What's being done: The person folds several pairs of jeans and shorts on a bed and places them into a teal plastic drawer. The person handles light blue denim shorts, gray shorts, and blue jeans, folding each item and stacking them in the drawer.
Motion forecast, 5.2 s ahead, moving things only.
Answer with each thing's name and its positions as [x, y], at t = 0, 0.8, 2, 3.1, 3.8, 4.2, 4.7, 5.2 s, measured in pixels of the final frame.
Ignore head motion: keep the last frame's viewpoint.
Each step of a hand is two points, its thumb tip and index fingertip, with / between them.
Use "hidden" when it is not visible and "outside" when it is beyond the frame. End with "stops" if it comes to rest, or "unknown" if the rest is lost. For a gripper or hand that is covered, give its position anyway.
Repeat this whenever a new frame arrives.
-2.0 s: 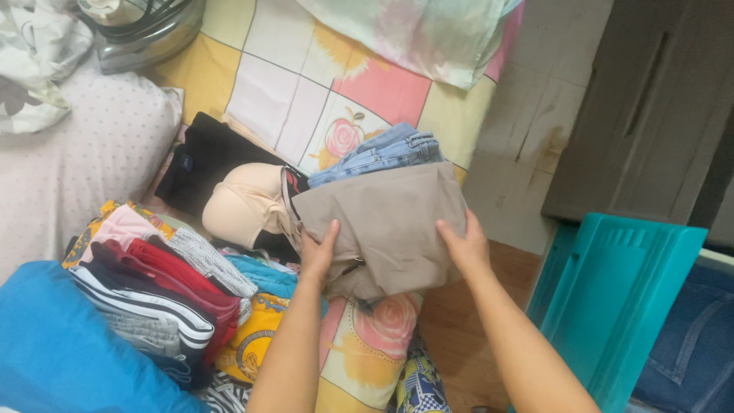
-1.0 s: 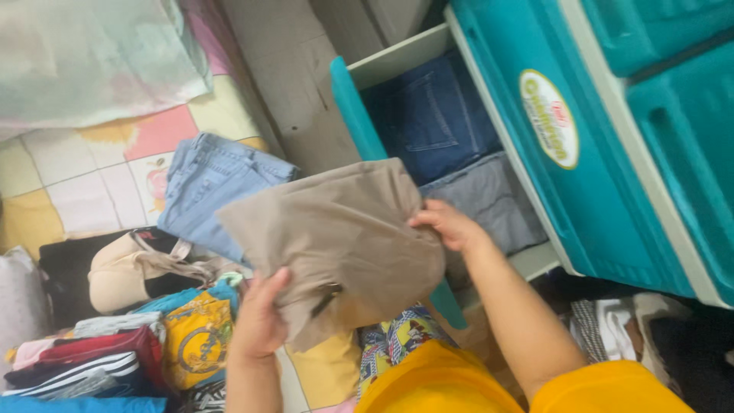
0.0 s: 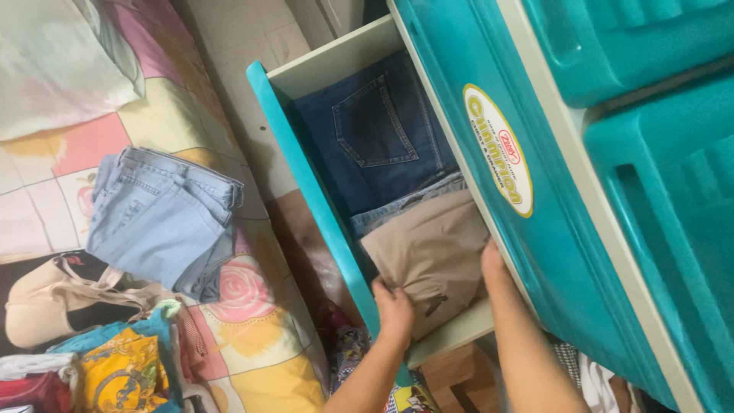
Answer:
khaki-gray folded shorts: [427, 262] [441, 264] [409, 233] stops
bright blue folded shorts: outside outside outside outside [326, 266] [427, 289] [430, 301] [431, 305]
left hand: [400, 287]/[384, 272] [449, 322]/[439, 249] [96, 405]/[79, 393] outside [345, 382]/[342, 320] [417, 348]/[425, 309] [412, 306]/[416, 266] [413, 278]/[399, 244]
right hand: [496, 227]/[507, 214] [461, 211]/[484, 186] [217, 345]/[197, 323] [210, 330]/[210, 307] [380, 293]/[368, 276] [462, 304]/[460, 291] [441, 326]/[461, 298] [478, 271]/[513, 265]

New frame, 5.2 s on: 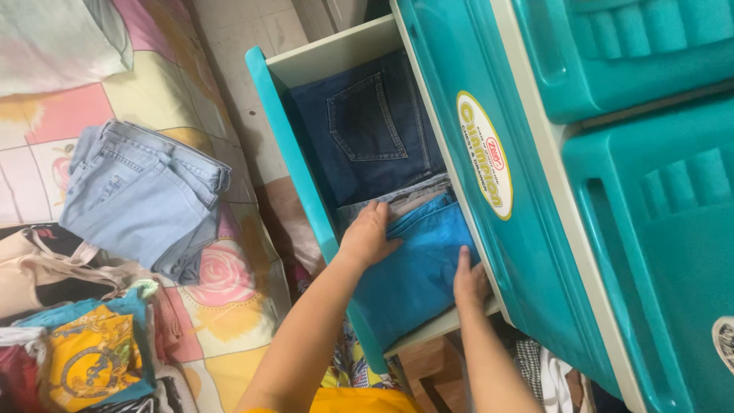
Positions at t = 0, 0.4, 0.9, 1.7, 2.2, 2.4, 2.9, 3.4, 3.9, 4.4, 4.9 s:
bright blue folded shorts: [413, 270] [413, 267] [422, 269] [407, 261] [365, 287] stops
pale blue jeans with brown waist patch: [143, 197] [143, 197] [143, 197] [143, 197] [143, 197] [143, 197] [147, 209] [167, 192] [234, 314] [201, 295] [144, 326]
left hand: [397, 244]/[387, 211] [406, 225]/[404, 213] [424, 217]/[430, 207] [393, 290]/[398, 237] [272, 244]/[263, 225] [212, 248]/[198, 239] [132, 265]/[133, 277] [56, 268]/[69, 246] [143, 412]/[121, 387] outside outside
right hand: [458, 246]/[490, 243] [452, 252]/[487, 240] [477, 251]/[484, 251] [427, 223]/[450, 196] [288, 276]/[272, 243] [256, 281]/[237, 258] [232, 255]/[235, 238] [195, 196]/[192, 207] [220, 308]/[213, 300] outside/[113, 365] [68, 387]/[6, 335]

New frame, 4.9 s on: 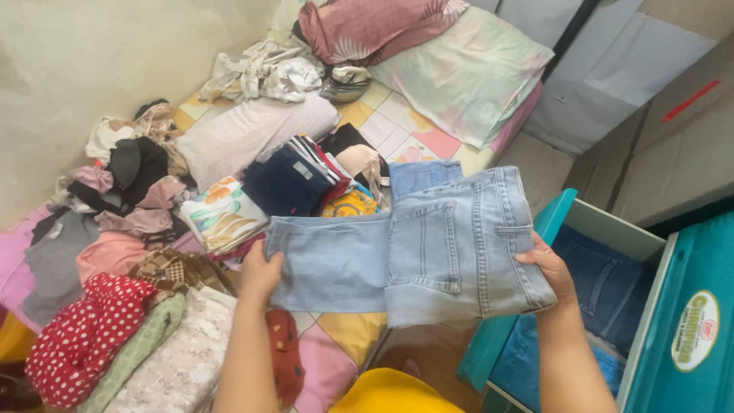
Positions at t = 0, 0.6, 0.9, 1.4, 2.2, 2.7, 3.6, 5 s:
pale blue jeans with brown waist patch: [424, 250] [404, 245] [386, 233] [314, 231] [379, 162] [327, 124] [267, 155] [320, 195]
left hand: [280, 251]/[272, 233] [397, 260]/[387, 230] [299, 210]/[314, 199] [156, 195]/[173, 167] unknown
right hand: [515, 256]/[502, 223] [416, 226]/[405, 212] [474, 228]/[460, 198] [447, 245]/[447, 220] [351, 258]/[367, 241] [392, 253]/[396, 244] [472, 123]/[469, 113] [424, 161]/[423, 168]

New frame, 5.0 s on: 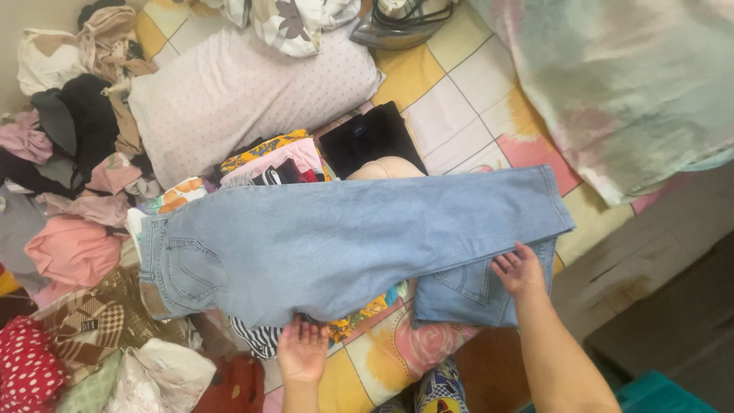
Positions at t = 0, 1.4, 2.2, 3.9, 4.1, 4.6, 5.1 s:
pale blue jeans with brown waist patch: [344, 243] [291, 267] [296, 275] [319, 313] [246, 334] [269, 331] [266, 321]
left hand: [291, 326]/[301, 321] [294, 359]/[306, 357] [302, 289]/[293, 282] [360, 316]/[350, 279] [357, 390]/[355, 353] [314, 396]/[322, 371] [343, 403]/[340, 386]
right hand: [518, 241]/[512, 241] [422, 295]/[408, 276] [368, 337]/[374, 313] [372, 363]/[400, 261] [178, 321]/[175, 241] [297, 265]/[298, 245] [285, 237]/[296, 238]

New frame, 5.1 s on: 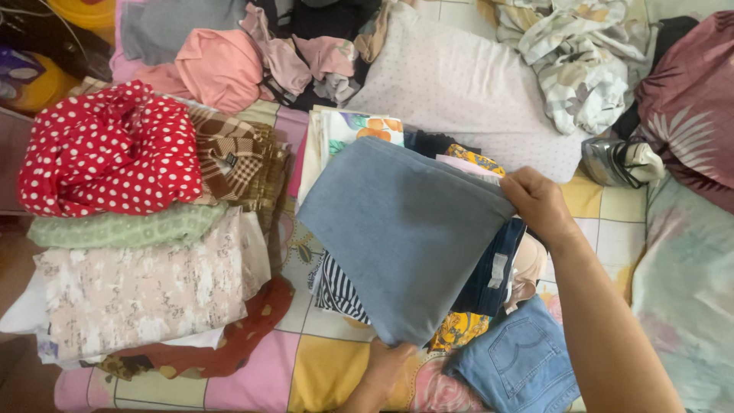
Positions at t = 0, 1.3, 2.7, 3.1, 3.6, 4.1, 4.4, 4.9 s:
pale blue jeans with brown waist patch: [401, 235] [397, 225] [413, 391] outside outside outside outside outside
left hand: [414, 345]/[408, 329] [392, 314]/[397, 309] [358, 352]/[393, 281] outside outside outside outside outside
right hand: [507, 186]/[508, 193] [507, 193]/[502, 189] outside/[506, 407] outside outside outside outside outside

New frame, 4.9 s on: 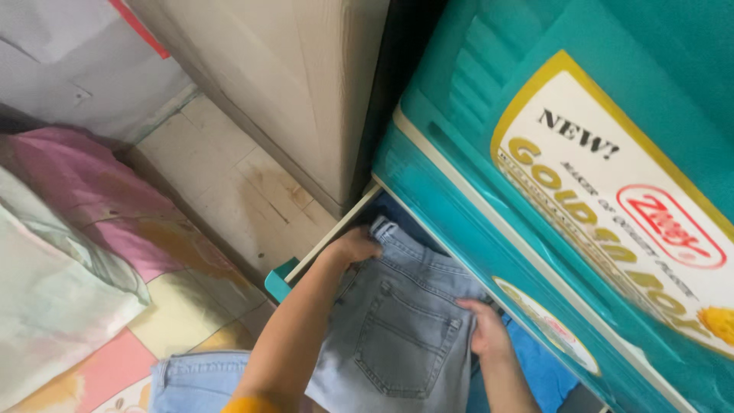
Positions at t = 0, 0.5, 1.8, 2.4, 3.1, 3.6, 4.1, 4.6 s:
pale blue jeans with brown waist patch: [396, 327] [413, 306] [392, 294] [392, 276] stops
light blue jeans with arc-stitched pockets: [197, 384] [197, 384] [197, 384] [197, 384] outside outside outside outside
left hand: [380, 252]/[373, 228] [410, 217]/[414, 197] [351, 290]/[343, 265] [301, 405]/[277, 381] outside outside outside outside
right hand: [464, 301]/[457, 291] [485, 279]/[481, 268] [379, 246]/[383, 209] outside/[281, 411] outside outside outside outside

